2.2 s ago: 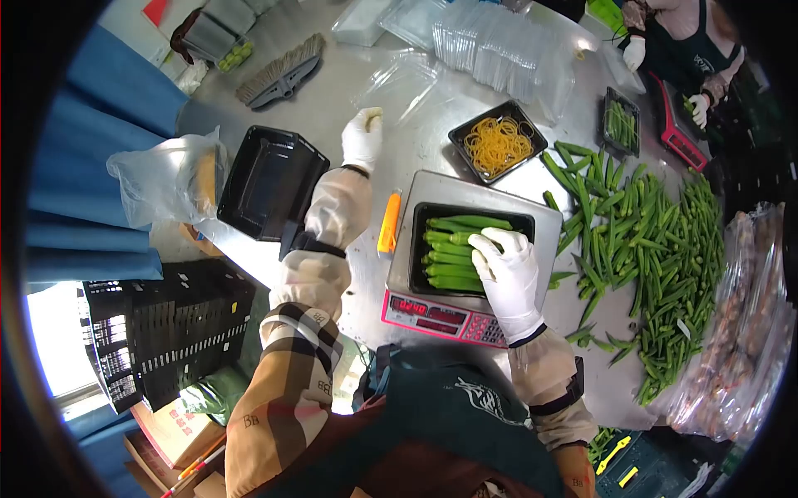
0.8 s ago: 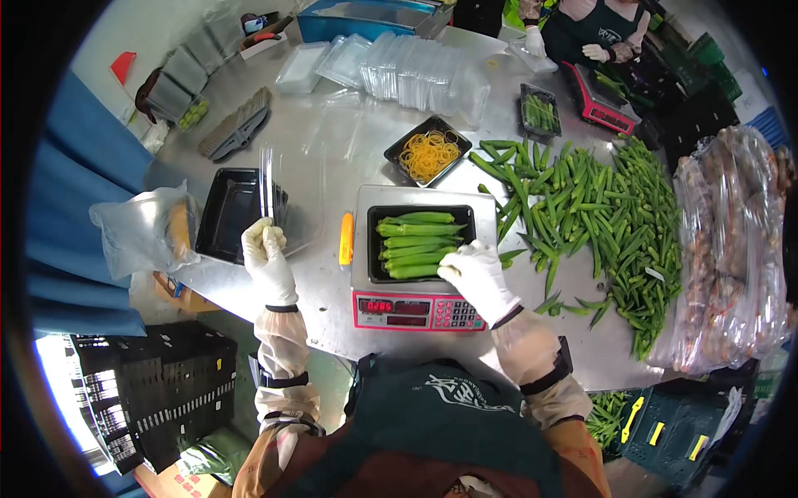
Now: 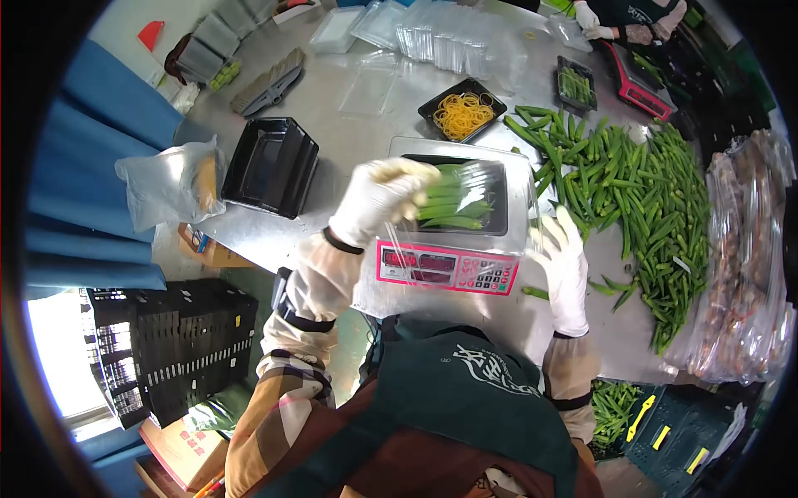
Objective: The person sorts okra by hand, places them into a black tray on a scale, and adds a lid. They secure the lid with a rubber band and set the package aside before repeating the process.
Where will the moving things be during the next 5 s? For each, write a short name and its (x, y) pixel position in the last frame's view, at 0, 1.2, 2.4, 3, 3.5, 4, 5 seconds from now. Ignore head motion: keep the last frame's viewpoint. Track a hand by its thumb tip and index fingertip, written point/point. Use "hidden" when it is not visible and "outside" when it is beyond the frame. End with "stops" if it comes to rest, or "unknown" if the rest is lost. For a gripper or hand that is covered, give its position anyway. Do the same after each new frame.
black plastic tray with okra: (451, 195) (457, 190) (452, 195) (440, 203) (424, 160) (424, 166) (425, 157)
clear plastic lid: (461, 205) (458, 185) (454, 188) (445, 186) (427, 151) (427, 160) (429, 152)
left hand: (422, 175)/(430, 174) (411, 156)/(422, 136) (410, 165)/(400, 133) (400, 177)/(403, 174) (385, 180)/(406, 164) (383, 201)/(408, 175) (387, 175)/(413, 161)
right hand: (566, 239)/(566, 210) (505, 192)/(510, 172) (513, 127)/(512, 117) (476, 124)/(477, 127) (481, 93)/(486, 99) (492, 78)/(492, 82) (469, 163)/(466, 161)

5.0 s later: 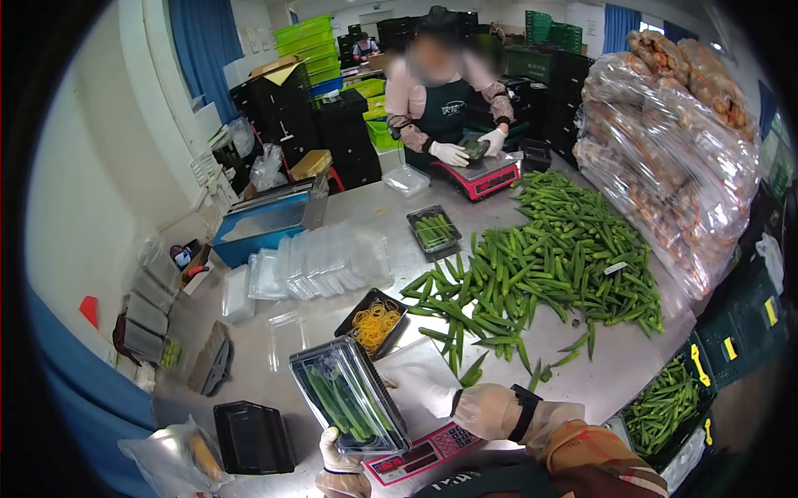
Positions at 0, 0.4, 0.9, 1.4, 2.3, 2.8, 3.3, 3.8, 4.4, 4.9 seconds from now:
black plastic tray with okra: (349, 398) (377, 391) (408, 397) (477, 418) (482, 438) (455, 358) (451, 238) (467, 213) stops
clear plastic lid: (348, 396) (376, 390) (407, 396) (479, 417) (482, 438) (454, 357) (451, 237) (467, 212) stops
yellow rubber band: hidden hidden hidden (493, 348) (475, 424) (457, 364) (453, 234) (467, 211) (467, 211) hidden
black plastic tray: (252, 437) (252, 437) (252, 437) (252, 437) (252, 437) (252, 437) (250, 438) (235, 437) (376, 391) (374, 397)
left hand: (330, 429)/(342, 407) (370, 441)/(382, 418) (411, 454)/(427, 435) (449, 468)/(462, 442) (457, 472)/(451, 438) (449, 396)/(438, 390) (233, 437)/(225, 435) (219, 444)/(220, 447) (400, 407)/(394, 382) (487, 325)/(490, 314)
right hand: (377, 389)/(376, 387) (427, 403)/(416, 392) (476, 402)/(467, 401) (540, 349)/(527, 363) (594, 459)/(567, 452) (506, 384)/(493, 369) (468, 242)/(454, 248) (521, 359)/(520, 355) (546, 393)/(544, 383) (523, 320)/(521, 307)

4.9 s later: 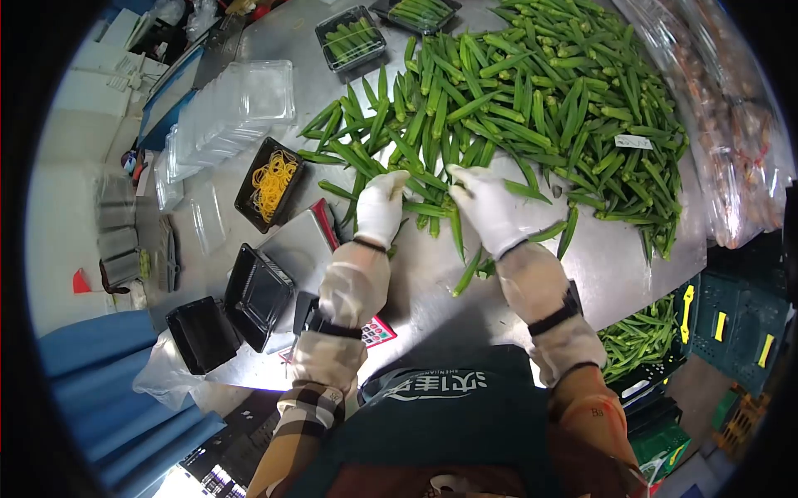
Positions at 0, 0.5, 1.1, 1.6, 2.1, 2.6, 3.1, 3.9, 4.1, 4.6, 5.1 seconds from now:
left hand: (399, 189)/(405, 173) (437, 239)/(439, 228) (436, 251)/(441, 234) (420, 283)/(405, 259) (437, 250)/(442, 220) (449, 186)/(437, 149) (426, 262)/(429, 230) (427, 268)/(423, 262) (441, 249)/(444, 242) (427, 302)/(424, 286) (447, 251)/(450, 232)
right hand: (455, 190)/(454, 168) (561, 245)/(562, 226) (500, 287)/(499, 272) (630, 282)/(640, 274) (498, 241)/(499, 217) (507, 157)/(512, 131) (549, 223)/(553, 200) (620, 323)/(623, 316) (490, 330)/(481, 311) (519, 308)/(533, 270) (622, 350)/(651, 331)

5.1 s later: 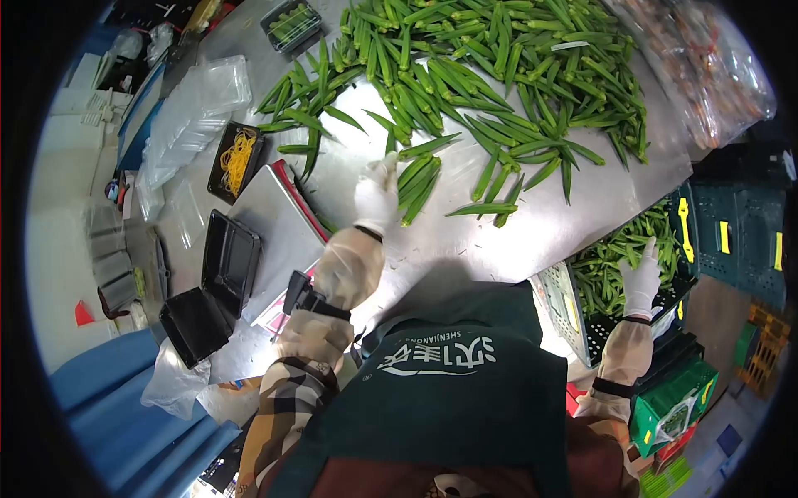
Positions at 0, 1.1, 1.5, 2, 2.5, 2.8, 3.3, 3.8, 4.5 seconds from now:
bunch of green okra pods: (418, 184) (418, 184) (418, 184) (423, 176) (444, 225) (420, 214) (496, 231) (447, 231) (435, 235)
bunch of green okra pods: (496, 189) (496, 189) (496, 189) (482, 178) (458, 174) (516, 158) (541, 141) (618, 190) (595, 175)
left hand: (401, 176)/(399, 157) (431, 253)/(418, 206) (384, 187)/(369, 166) (421, 198)/(410, 165) (429, 239)/(421, 216) (429, 232)/(414, 205) (486, 242)/(483, 216) (449, 253)/(464, 217) (434, 248)/(455, 214)
right hand: (620, 259)/(646, 233) (495, 225)/(500, 193) (499, 184)/(509, 171) (496, 185)/(503, 170) (458, 187)/(470, 166) (504, 164)/(508, 153) (548, 159)/(552, 140) (616, 181)/(607, 165) (592, 164)/(578, 144)

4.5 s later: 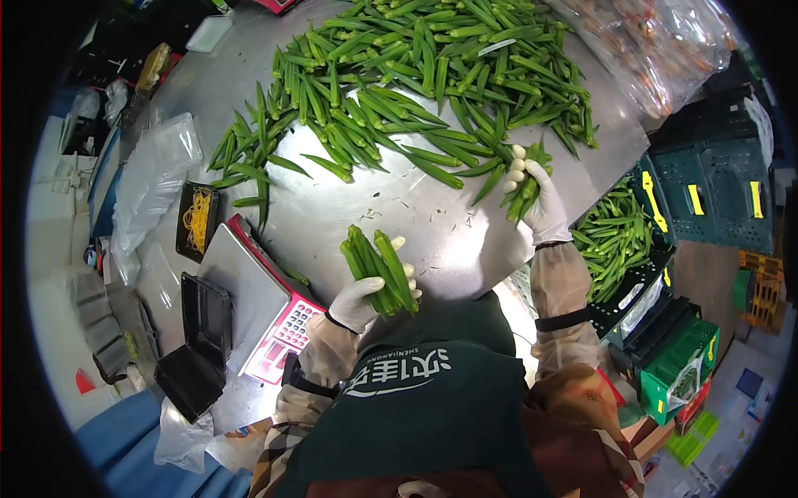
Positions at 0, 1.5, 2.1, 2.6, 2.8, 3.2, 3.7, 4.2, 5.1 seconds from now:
bunch of green okra pods: (379, 270) (370, 284) (359, 286) (348, 293) (343, 297) (334, 306) (269, 329) (187, 354) (200, 334)
bunch of green okra pods: (526, 182) (526, 162) (493, 189) (425, 165) (427, 177) (440, 206) (300, 308) (190, 351) (203, 335)
left hand: (380, 284)/(399, 244) (367, 290)/(394, 262) (358, 288)/(381, 263) (345, 295)/(370, 268) (340, 299)/(363, 271) (330, 306)/(350, 277) (247, 327)/(274, 308) (163, 343)/(171, 319) (185, 376)/(188, 363)
right hand: (531, 165)/(516, 147) (508, 179)/(517, 159) (489, 209)/(496, 177) (433, 184)/(439, 157) (437, 200)/(444, 169) (438, 218)/(421, 203) (292, 301)/(286, 299) (168, 335)/(182, 331) (230, 289)/(229, 284)

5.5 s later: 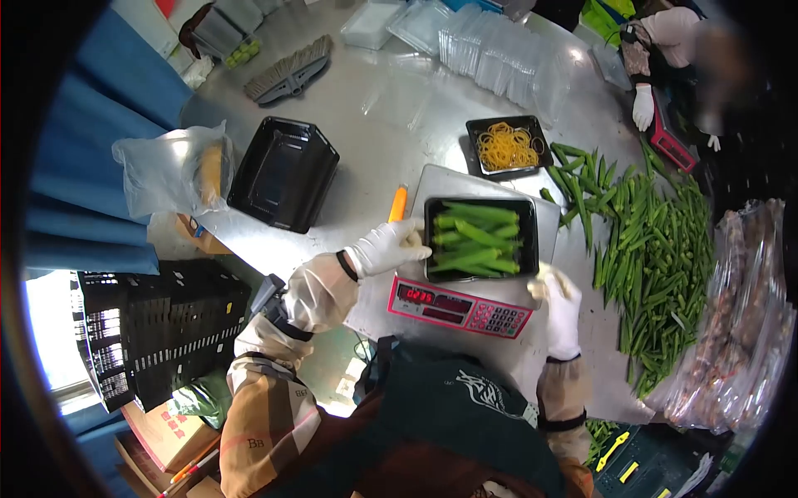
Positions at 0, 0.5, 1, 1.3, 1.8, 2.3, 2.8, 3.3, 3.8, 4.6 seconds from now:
clear plastic lid: (395, 93) (400, 92) (402, 80) (391, 116) (372, 124) (374, 122) (379, 119) (431, 143) (562, 224) (492, 250)
left hand: (420, 248)/(422, 229) (417, 120)/(410, 115) (392, 101)/(387, 101) (392, 138)/(392, 133) (392, 142)/(388, 143) (387, 139)/(386, 141) (384, 137)/(383, 135) (401, 111)/(389, 100) (552, 163)/(555, 159) (451, 220)/(448, 185)
right hand: (547, 277)/(539, 268) (560, 293)/(553, 289) (570, 304)/(564, 301) (563, 306)/(558, 298) (555, 310)/(547, 306) (553, 310)/(546, 304) (558, 314)/(550, 306) (561, 319)/(555, 311) (644, 317)/(658, 288) (546, 238)/(563, 218)

